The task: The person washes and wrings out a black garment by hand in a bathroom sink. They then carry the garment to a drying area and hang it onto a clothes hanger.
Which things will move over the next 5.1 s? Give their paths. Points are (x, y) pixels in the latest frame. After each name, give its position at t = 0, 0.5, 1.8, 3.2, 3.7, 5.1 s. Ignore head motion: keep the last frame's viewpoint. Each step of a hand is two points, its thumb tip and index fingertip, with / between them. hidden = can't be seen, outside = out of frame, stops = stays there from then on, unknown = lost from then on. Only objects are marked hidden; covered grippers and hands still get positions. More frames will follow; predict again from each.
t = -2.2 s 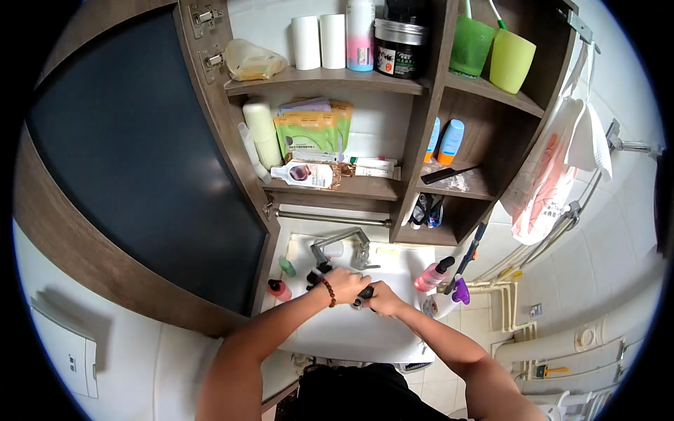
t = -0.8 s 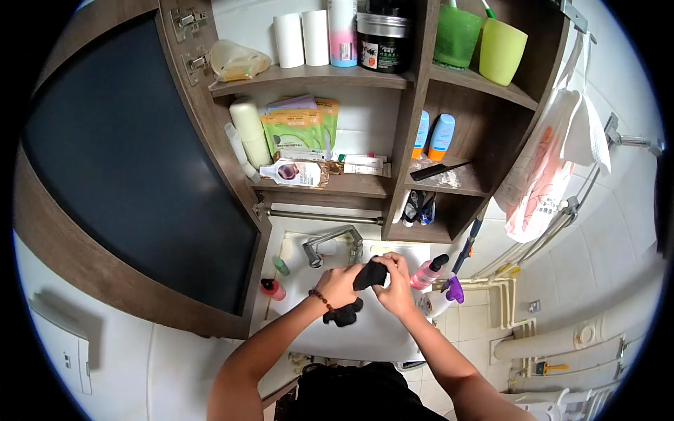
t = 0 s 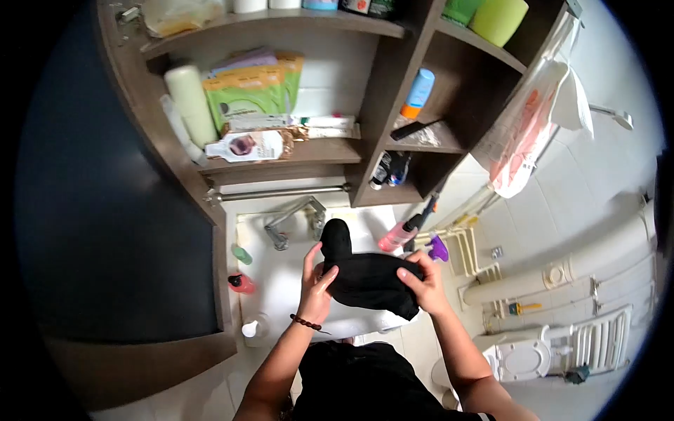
black garment: (366, 278) (414, 280) outside hidden hidden hidden
left hand: (337, 271)/(324, 246) (354, 297)/(351, 284) outside unknown
right hand: (397, 272)/(404, 270) (470, 266)/(463, 257) outside unknown

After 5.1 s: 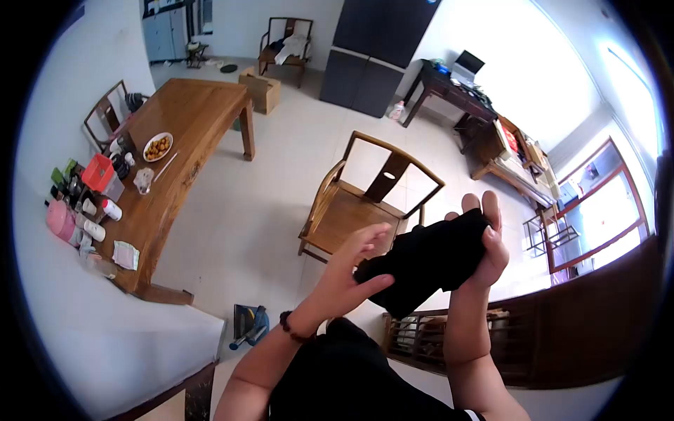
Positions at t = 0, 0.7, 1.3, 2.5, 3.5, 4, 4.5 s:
black garment: (427, 261) (259, 86) (250, 48) (377, 32) (466, 68) (502, 93) (529, 131)
left hand: (391, 263)/(389, 234) (245, 79)/(261, 77) (247, 42)/(255, 42) (375, 30)/(382, 33) (466, 63)/(470, 68) (505, 93)/(505, 96) (522, 129)/(524, 134)
right hand: (483, 231)/(488, 226) (274, 94)/(281, 85) (273, 50)/(273, 53) (377, 34)/(380, 34) (468, 76)/(469, 76) (506, 98)/(510, 103) (534, 128)/(535, 130)

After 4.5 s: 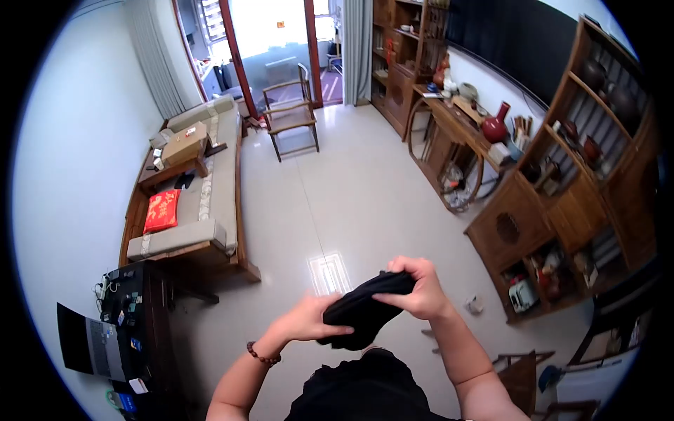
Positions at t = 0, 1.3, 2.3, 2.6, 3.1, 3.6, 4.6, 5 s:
black garment: (364, 308) (333, 59) (338, 41) (342, 41) (337, 40) (333, 37) (334, 31) (331, 28)
left hand: (352, 330)/(348, 308) (316, 50)/(310, 47) (320, 45)/(318, 47) (326, 45)/(326, 45) (331, 42)/(331, 42) (330, 39)/(330, 39) (328, 31)/(329, 33) (327, 28)/(326, 28)
right hand: (376, 298)/(389, 289) (367, 59)/(374, 56) (356, 30)/(359, 29) (358, 35)/(358, 35) (342, 36)/(343, 37) (334, 31)/(334, 33) (338, 28)/(339, 30) (336, 28)/(336, 28)

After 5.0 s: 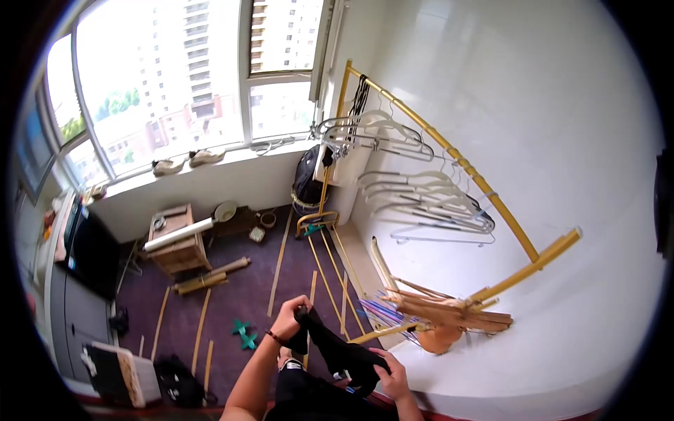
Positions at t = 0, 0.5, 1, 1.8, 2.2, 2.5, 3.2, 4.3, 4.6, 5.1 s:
black garment: (339, 353) (282, 233) (285, 144) (273, 117) (270, 108) (273, 109) (283, 132) (281, 129) (282, 137) (285, 139)
white clothes hanger with grey grips: (384, 139) (384, 139) (384, 139) (380, 144) (365, 136) (350, 131) (337, 146) (316, 159) (319, 173) (330, 175)
left hand: (311, 313)/(308, 312) (274, 210)/(266, 203) (279, 138)/(273, 135) (269, 116)/(278, 117) (275, 107)/(283, 111) (274, 106)/(287, 109) (285, 122)/(298, 124) (292, 97)/(299, 97) (287, 104)/(291, 103) (288, 106)/(296, 103)
right hand: (375, 366)/(371, 355) (312, 252)/(320, 243) (323, 166)/(326, 162) (379, 114)/(401, 124) (369, 111)/(378, 108) (344, 111)/(349, 109) (325, 137)/(328, 143) (311, 151)/(316, 161) (318, 163)/(325, 171) (330, 167)/(338, 176)

